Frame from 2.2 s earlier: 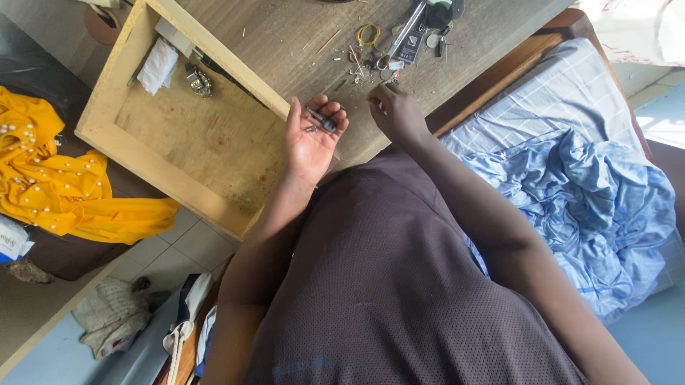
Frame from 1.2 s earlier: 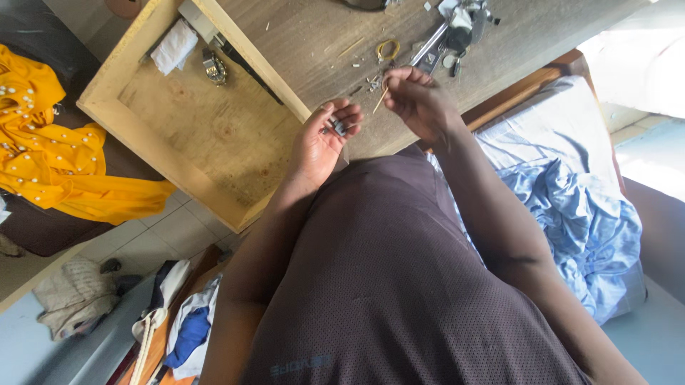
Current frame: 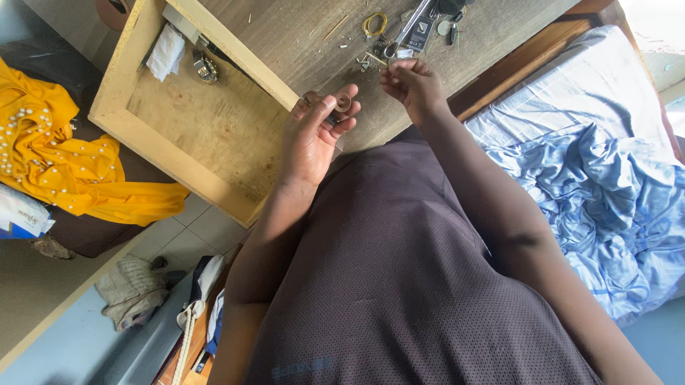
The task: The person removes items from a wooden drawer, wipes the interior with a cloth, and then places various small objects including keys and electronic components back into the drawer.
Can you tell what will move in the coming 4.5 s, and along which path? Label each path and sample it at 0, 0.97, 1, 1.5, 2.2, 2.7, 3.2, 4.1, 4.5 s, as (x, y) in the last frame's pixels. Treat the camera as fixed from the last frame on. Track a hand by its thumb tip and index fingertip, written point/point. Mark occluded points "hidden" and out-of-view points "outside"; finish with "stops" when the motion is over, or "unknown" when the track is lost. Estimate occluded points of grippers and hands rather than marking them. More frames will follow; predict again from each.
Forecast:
handful of small metal and electronic bits: (335, 112) (315, 116) (315, 116) (317, 119) (341, 118) (322, 110) (321, 126) (334, 124) (338, 125)
wooden toothpick: (376, 59) (360, 59) stops
left hand: (329, 99)/(328, 102) (309, 88)/(322, 102) (310, 88)/(323, 101) (312, 92)/(328, 102) (328, 91)/(338, 99) (315, 82)/(323, 102) (317, 97)/(326, 112) (331, 108)/(336, 115) (333, 108)/(338, 122)
right hand: (395, 64)/(393, 68) (375, 81)/(373, 68) (373, 81)/(370, 68) (382, 47)/(379, 39) (346, 102)/(347, 97) (366, 70)/(367, 62) (380, 64)/(384, 60) (395, 73)/(402, 67) (396, 64)/(406, 56)

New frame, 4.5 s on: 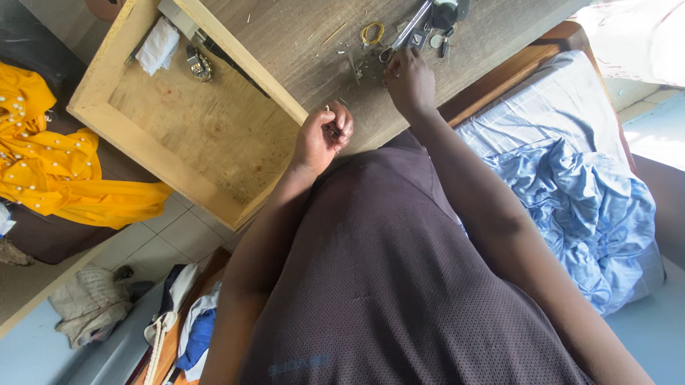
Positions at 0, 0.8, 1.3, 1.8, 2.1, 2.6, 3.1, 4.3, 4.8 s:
handful of small metal and electronic bits: (333, 129) (303, 116) (293, 112) (289, 107) (291, 103) (278, 107) (282, 115) hidden hidden
round black phone holder: hidden hidden hidden outside outside outside (324, 45) (319, 87) (293, 84)
left hand: (329, 113)/(333, 126) (297, 92)/(306, 101) (290, 99)/(302, 101) (284, 91)/(298, 95) (270, 84)/(293, 87) (263, 80)/(278, 102) (269, 87)/(282, 105) (297, 96)/(309, 112) (274, 98)/(290, 110)
right hand: (387, 74)/(396, 66) (311, 64)/(316, 67) (274, 10)/outside (285, 25)/(285, 18) (281, 80)/(289, 78) outside (343, 68)/(343, 61) (351, 69)/(351, 70) (340, 103)/(339, 94)

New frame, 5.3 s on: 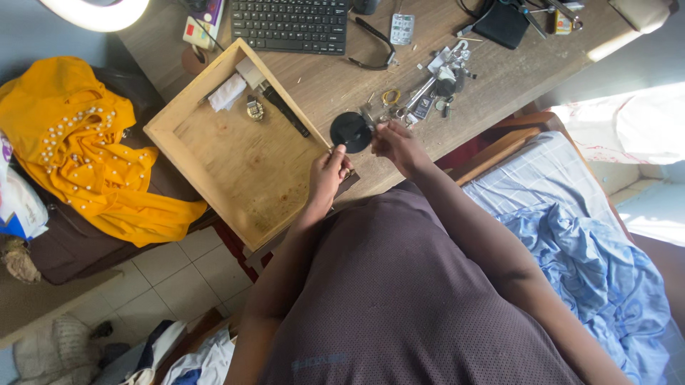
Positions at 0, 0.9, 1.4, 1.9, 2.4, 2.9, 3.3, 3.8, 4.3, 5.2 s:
round black phone holder: (352, 132) (318, 90) (312, 95) (302, 91) (295, 92) (304, 94) (326, 80) (326, 62) (296, 84) (300, 79)
black keyboard: (289, 25) (289, 25) (276, 9) (275, 16) outside outside (445, 1) (457, 0) outside (290, 9)
left hand: (339, 147)/(346, 160) (311, 112)/(315, 118) (306, 118)/(311, 128) (298, 118)/(306, 127) (291, 118)/(299, 128) (296, 121)/(303, 130) (313, 108)/(319, 119) (317, 91)/(322, 94) (290, 109)/(297, 119) (293, 106)/(301, 114)
right hand: (381, 126)/(376, 133) (369, 130)/(368, 118) (321, 42)/(323, 21) (307, 50)/outside (318, 34)/(315, 13) (397, 38)/(403, 23) (450, 21)/(443, 12) (457, 29)/(450, 22) (341, 2)/outside outside

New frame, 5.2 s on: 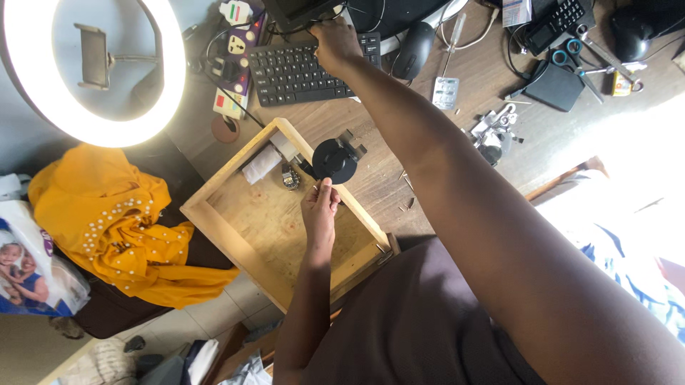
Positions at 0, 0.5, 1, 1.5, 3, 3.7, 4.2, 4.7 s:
round black phone holder: (335, 159) (345, 162) (368, 110) (359, 55) (352, 80) stops
left hand: (326, 180)/(333, 187) (333, 176)/(341, 185) (334, 184)/(342, 178) (337, 193)/(347, 188) (276, 201)/(298, 188) (283, 189)/(298, 178) (279, 192)/(298, 181) (284, 209)/(305, 190)
right hand: (317, 51)/(310, 29) (368, 128)/(360, 138) (376, 109)/(371, 101) (362, 59)/(364, 54) (388, 221)/(381, 219) (381, 248)/(378, 238) (381, 249)/(379, 239) (396, 223)/(394, 219)

